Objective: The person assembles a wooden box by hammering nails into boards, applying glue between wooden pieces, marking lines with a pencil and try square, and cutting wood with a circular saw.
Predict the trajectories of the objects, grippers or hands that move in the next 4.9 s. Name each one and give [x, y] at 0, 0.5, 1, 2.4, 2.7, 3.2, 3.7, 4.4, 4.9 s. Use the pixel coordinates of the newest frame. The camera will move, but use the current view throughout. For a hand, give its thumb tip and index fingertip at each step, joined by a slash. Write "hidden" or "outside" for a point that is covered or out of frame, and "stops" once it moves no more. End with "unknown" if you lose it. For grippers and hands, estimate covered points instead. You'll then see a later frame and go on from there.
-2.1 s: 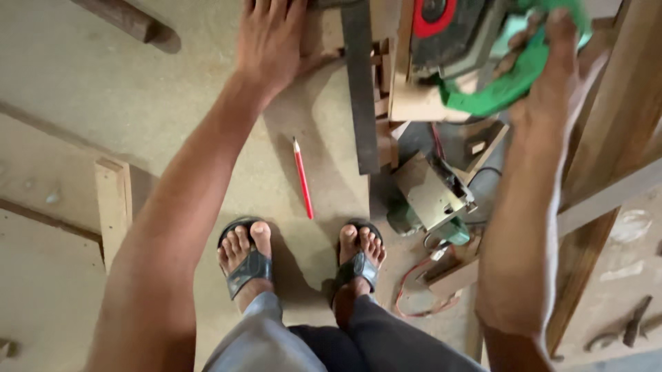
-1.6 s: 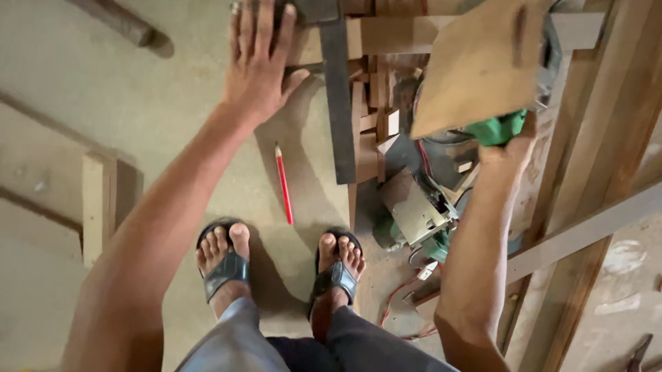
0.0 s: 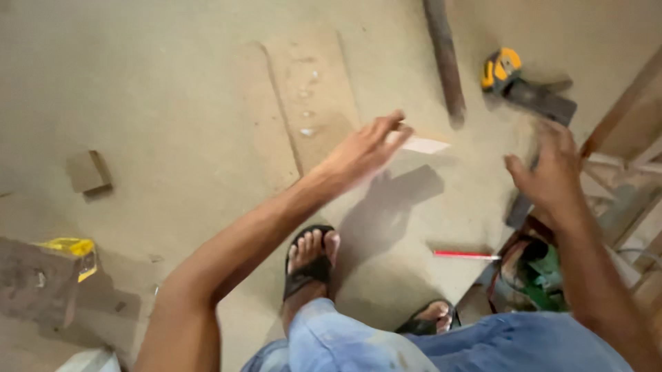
rectangular cut wooden piece: [418, 139] [296, 74] [265, 56] [289, 60] stops
black metal try square: [546, 129] [538, 104] stops
left hand: [385, 153]/[405, 130] [288, 99]/[278, 75] [254, 52]/[241, 39] [280, 81]/[257, 55] [280, 79]/[257, 55] [280, 81]/[256, 54] [282, 83]/[254, 55] [279, 80]/[256, 55] [277, 80]/[255, 53]
right hand: [504, 163]/[532, 125] [305, 90]/[292, 59] [289, 68]/[263, 34] [319, 45]/[332, 41] [319, 44]/[330, 48] [316, 42]/[318, 32] [313, 36]/[315, 29] [316, 39]/[326, 37] [314, 42]/[325, 41]

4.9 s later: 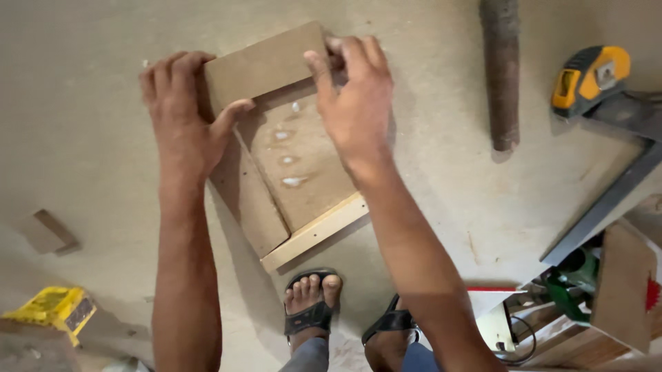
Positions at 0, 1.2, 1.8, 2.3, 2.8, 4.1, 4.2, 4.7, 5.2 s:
rectangular cut wooden piece: [267, 66] [252, 77] [231, 81] [244, 67] [252, 82] hidden hidden hidden hidden
wooden panel with nailed edge strips: [288, 157] [281, 160] [272, 161] [260, 175] [216, 174] [118, 133] stops
left hand: [251, 106]/[206, 66] [199, 98]/[180, 82] [176, 103]/[154, 85] [225, 174]/[139, 159] [175, 204]/[128, 164] [187, 348]/[177, 347] [166, 352]/[153, 352] [149, 357]/[135, 360] outside
right hand: [310, 57]/[328, 46] [303, 65]/[312, 61] [289, 69]/[275, 27] [289, 63]/[286, 7] [296, 124]/[296, 79] [202, 111]/[203, 94] [214, 101]/[217, 90] [214, 108]/[214, 92] [159, 334]/[147, 335]

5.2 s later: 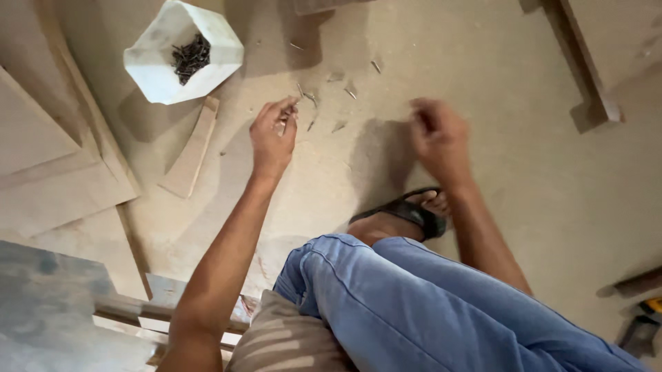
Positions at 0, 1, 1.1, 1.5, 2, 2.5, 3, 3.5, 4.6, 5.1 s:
small bunch of nails: [287, 112] [280, 116] [281, 115] [281, 118] [279, 122] [256, 125] [268, 124] [277, 118] [291, 115] [286, 118]
few loose nails: [341, 122] [341, 122] [341, 122] [338, 128] [358, 125] [359, 129] [352, 127] [354, 126] [357, 123] [359, 121]
left hand: [292, 113]/[295, 98] [293, 111]/[289, 108] [293, 112]/[290, 110] [289, 117]/[287, 114] [290, 125]/[295, 113] [263, 122]/[265, 115] [275, 126]/[268, 123] [282, 118]/[281, 120] [299, 119]/[301, 117] [295, 111]/[294, 114]
right hand: [420, 118]/[421, 107] [373, 92]/[367, 77] [379, 83]/[375, 70] [337, 132]/[336, 122] [353, 125]/[354, 120] [365, 131]/[351, 117] [352, 126]/[346, 121] [354, 125]/[349, 119] [361, 124]/[356, 118] [363, 123]/[357, 116]

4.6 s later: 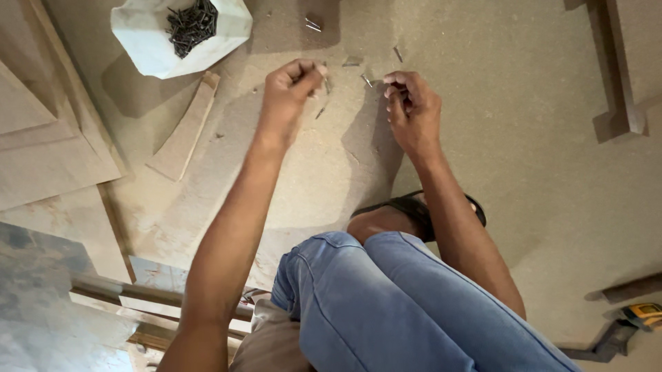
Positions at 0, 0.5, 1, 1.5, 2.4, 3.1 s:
small bunch of nails: [319, 70] [309, 72] [332, 69] [362, 65] [633, 247] [661, 251]
few loose nails: [390, 87] [393, 85] [398, 89] [412, 90] [661, 256] outside
left hand: [325, 75]/[327, 73] [320, 63]/[318, 67] [320, 42]/[315, 34] [353, 57]/[360, 58] [636, 255]/[633, 243] [659, 258]/outside
right hand: [394, 89]/[390, 81] [397, 87]/[391, 79] [403, 92]/[398, 83] [414, 89]/[410, 82] [660, 250]/outside outside

